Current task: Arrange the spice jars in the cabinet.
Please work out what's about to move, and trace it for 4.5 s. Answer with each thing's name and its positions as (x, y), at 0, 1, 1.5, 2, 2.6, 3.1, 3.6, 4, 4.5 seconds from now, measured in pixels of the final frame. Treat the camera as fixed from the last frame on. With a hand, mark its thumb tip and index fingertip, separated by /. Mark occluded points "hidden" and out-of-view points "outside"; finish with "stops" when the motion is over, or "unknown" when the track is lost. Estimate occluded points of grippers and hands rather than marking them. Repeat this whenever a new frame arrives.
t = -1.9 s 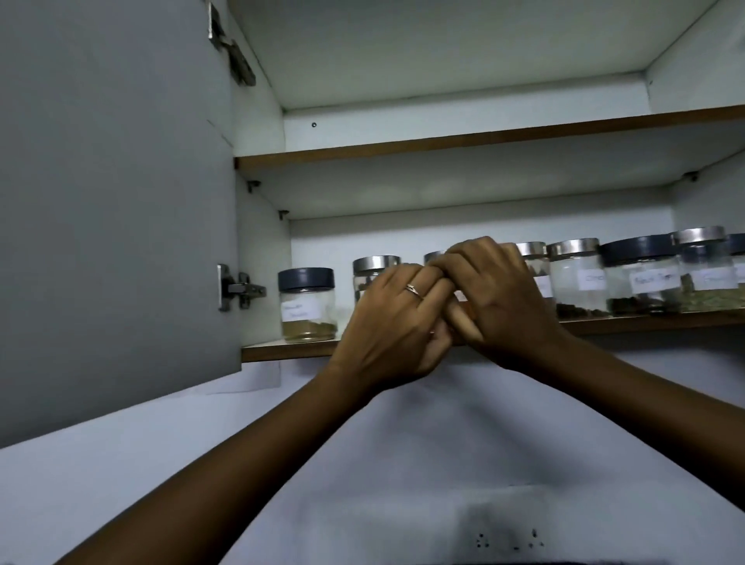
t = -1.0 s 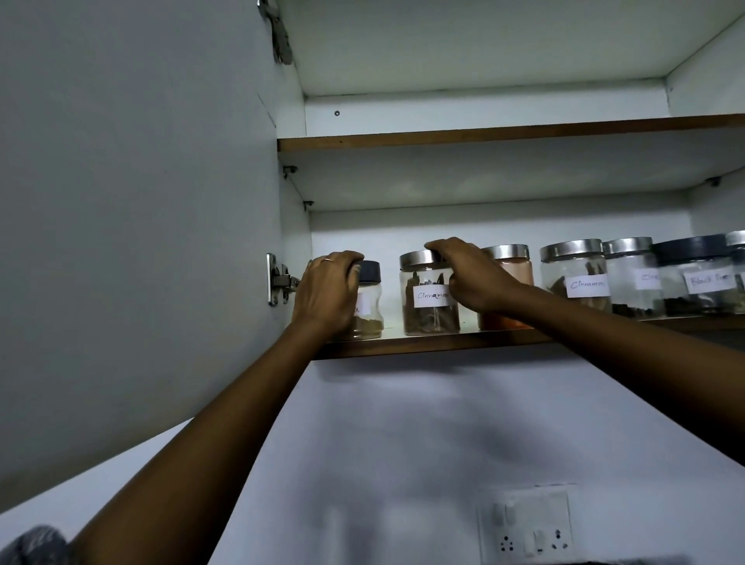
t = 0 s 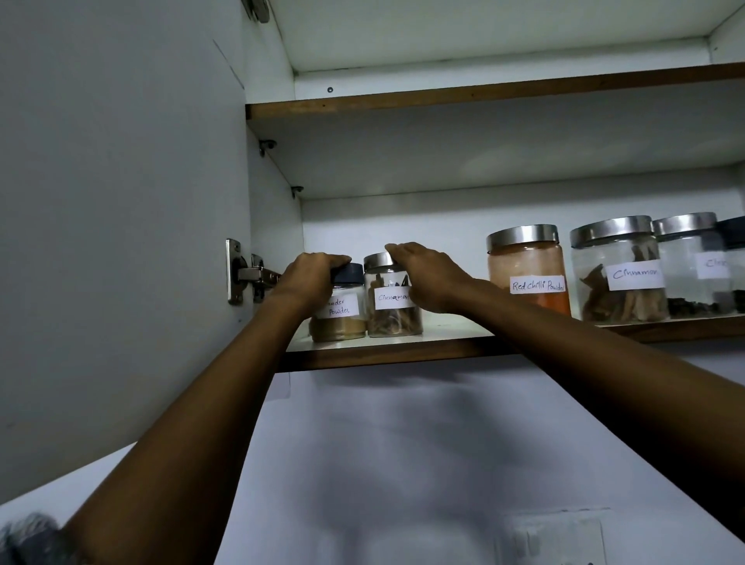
dark-lidded coriander powder jar: (338, 303) (333, 307) (335, 310) (323, 297) stops
steel-lidded jar of dark cinnamon bark: (392, 296) (370, 302) (367, 302) (378, 297) stops
red chilli powder jar: (529, 275) (529, 275) (529, 275) (529, 275) (528, 282) (524, 281) (474, 289) (441, 294) (422, 297)
steel-lidded jar of cinnamon sticks: (620, 271) (620, 271) (620, 271) (620, 271) (602, 275) (584, 277) (525, 285) (488, 289) (464, 293)
left hand: (320, 276)/(344, 253) (315, 307)/(333, 258) (326, 294)/(341, 247) (427, 215)/(432, 211) (536, 229)/(540, 213) (521, 228)/(533, 217) (465, 246)/(481, 244) (422, 267)/(446, 246) (408, 287)/(425, 247)
right hand: (413, 286)/(390, 243) (394, 303)/(360, 257) (383, 302)/(359, 263) (484, 158)/(488, 172) (655, 223)/(614, 220) (650, 236)/(596, 225) (570, 254)/(535, 242) (508, 270)/(495, 258) (481, 278)/(473, 274)

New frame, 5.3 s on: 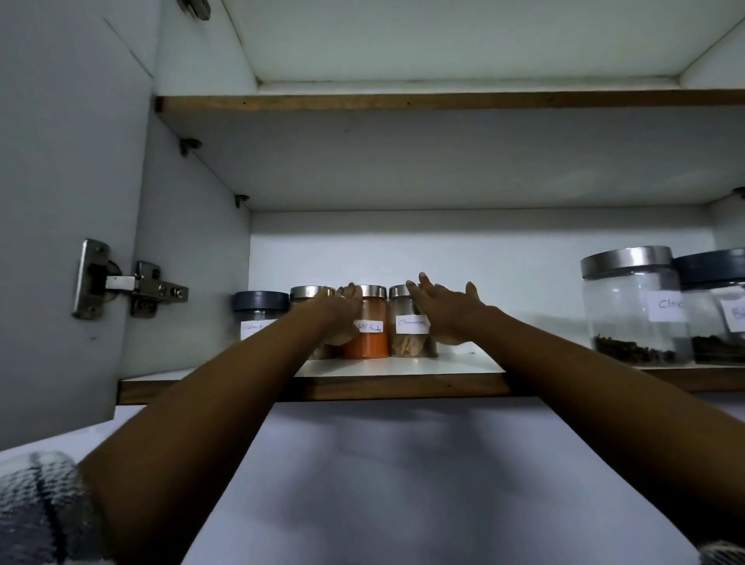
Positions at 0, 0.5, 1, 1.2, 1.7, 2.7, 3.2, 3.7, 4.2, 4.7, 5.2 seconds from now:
steel-lidded jar of cinnamon sticks: (411, 322) (428, 320) stops
steel-lidded cloves jar: (636, 306) (636, 306) (636, 306) (636, 306) (655, 310) (567, 311) (499, 317) (475, 321) (473, 321) (511, 317) (511, 317)
dark-lidded black pepper jar: (715, 306) (715, 306) (715, 306) (715, 306) (733, 306) (632, 311) (557, 317) (520, 320) (518, 320) (551, 314) (551, 314)
left hand: (354, 327)/(359, 281) (431, 264)/(427, 269) (656, 192)/(630, 206) (698, 218)/(673, 219) (672, 245)/(649, 247) (550, 252)/(571, 255) (477, 275)/(497, 264) (453, 295)/(471, 273) (445, 308)/(466, 273) (566, 278)/(566, 261) outside
right hand: (430, 328)/(410, 278) (511, 233)/(508, 244) outside outside outside (718, 280)/(643, 258) (605, 297)/(570, 288) (548, 302)/(531, 300) (542, 309)/(521, 300) (676, 306)/(672, 312) outside

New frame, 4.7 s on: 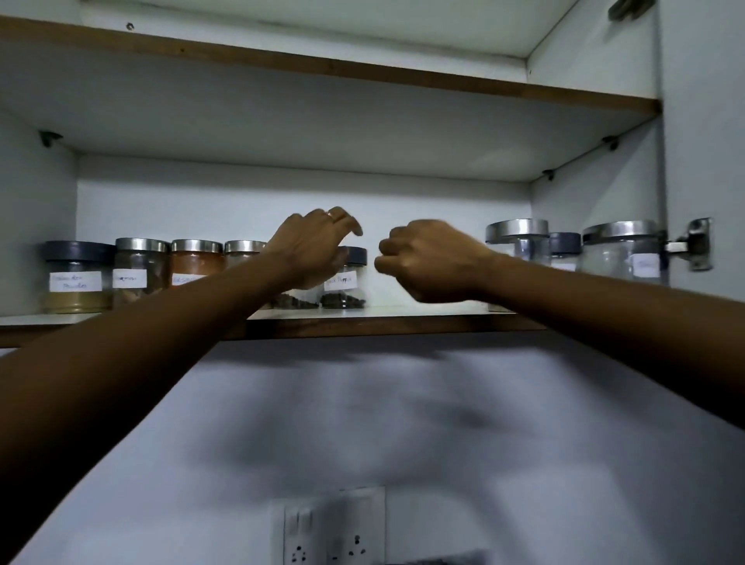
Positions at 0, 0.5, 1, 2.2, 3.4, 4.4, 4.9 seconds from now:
steel-lidded fennel jar: (519, 250) (519, 250) (521, 269) (397, 276) (389, 279) stops
dark-lidded garam masala jar: (565, 253) (565, 253) (566, 276) (448, 277) (432, 281) (436, 269) (436, 269)
steel-lidded black pepper jar: (623, 254) (623, 254) (623, 254) (623, 254) (623, 254) (623, 254) (614, 270)
left hand: (351, 241)/(360, 226) (522, 213)/(507, 183) (547, 233)/(526, 212) (408, 251)/(400, 239) (396, 262)/(395, 229) (583, 248)/(579, 218) (614, 247)/(617, 215)
right hand: (412, 267)/(406, 272) (574, 198)/(556, 193) (558, 249)/(549, 244) (465, 260)/(449, 248) (451, 266)/(428, 240) (692, 238)/(651, 217) (676, 245)/(634, 227)

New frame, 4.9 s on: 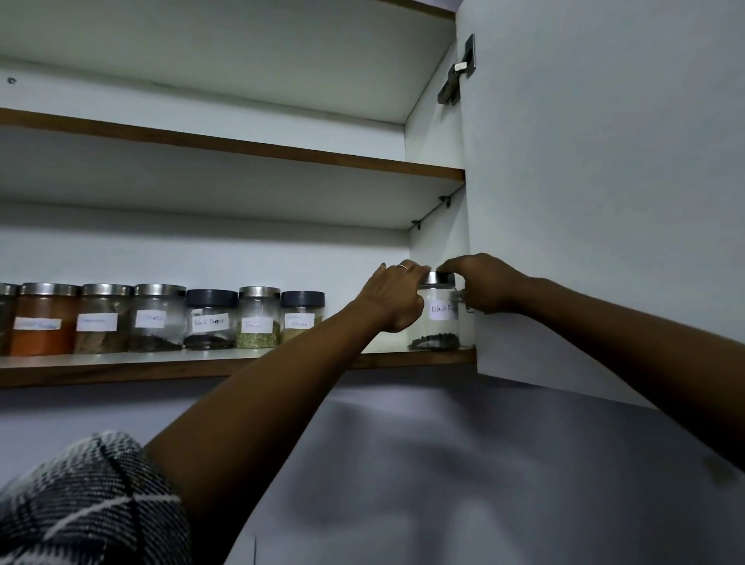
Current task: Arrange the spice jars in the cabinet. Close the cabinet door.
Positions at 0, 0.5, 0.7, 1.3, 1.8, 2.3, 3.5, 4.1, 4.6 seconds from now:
steel-lidded black pepper jar: (434, 311) (390, 313) (375, 316) (353, 318) (349, 320) stops
wood-grain cabinet door: (608, 192) (608, 192) (608, 192) (608, 192) (608, 192) (608, 192) (608, 192) (608, 192) (701, 53)
left hand: (412, 292)/(423, 264) (358, 297)/(380, 271) (347, 302)/(366, 280) (328, 300)/(342, 286) (324, 316)/(340, 281) (326, 310)/(342, 303) (414, 350)/(438, 335) outside outside
right hand: (464, 291)/(439, 274) (418, 290)/(398, 284) (398, 295)/(381, 290) (369, 301)/(362, 299) (358, 315)/(350, 295) (376, 306)/(370, 302) (477, 319)/(465, 329) unknown

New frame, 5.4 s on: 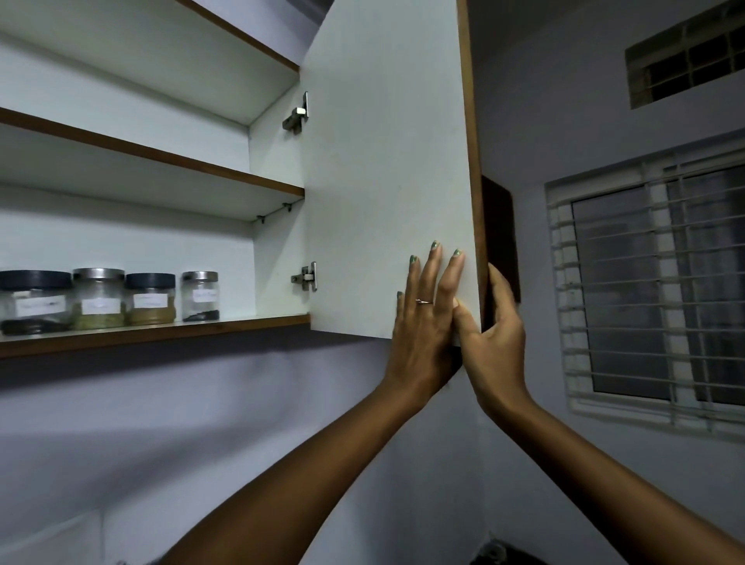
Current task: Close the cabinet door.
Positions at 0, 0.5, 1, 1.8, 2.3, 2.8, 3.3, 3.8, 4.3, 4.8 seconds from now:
wood-grain cabinet door: (392, 175) (332, 165) (259, 171) (215, 175) (214, 177) (214, 181) (180, 169) stops
left hand: (471, 322)/(458, 254) (340, 329)/(335, 266) (164, 332)/(180, 277) (86, 396)/(46, 293) (100, 370)/(48, 293) (99, 374)/(47, 297) (46, 405)/(42, 338) outside unknown
right hand: (453, 297)/(479, 256) (312, 321)/(339, 259) (146, 352)/(191, 283) (98, 373)/(115, 301) (98, 387)/(115, 309) (102, 396)/(116, 313) (108, 373)/(117, 358) outside unknown

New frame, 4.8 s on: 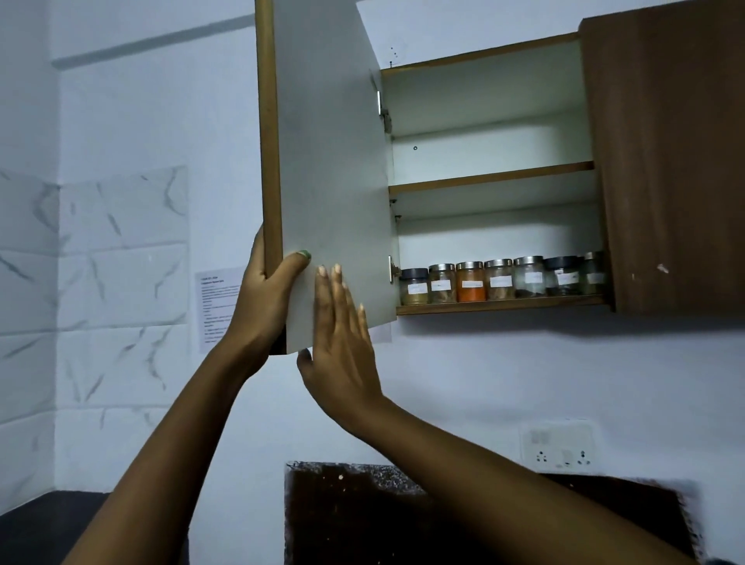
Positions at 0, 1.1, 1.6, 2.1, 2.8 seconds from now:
wood-grain cabinet door: (326, 169) (465, 174) (457, 178) (451, 182) (434, 186)
left hand: (300, 246)/(288, 222) (597, 279)/(556, 200) unknown
right hand: (310, 341)/(321, 269) (510, 334)/(516, 321) unknown

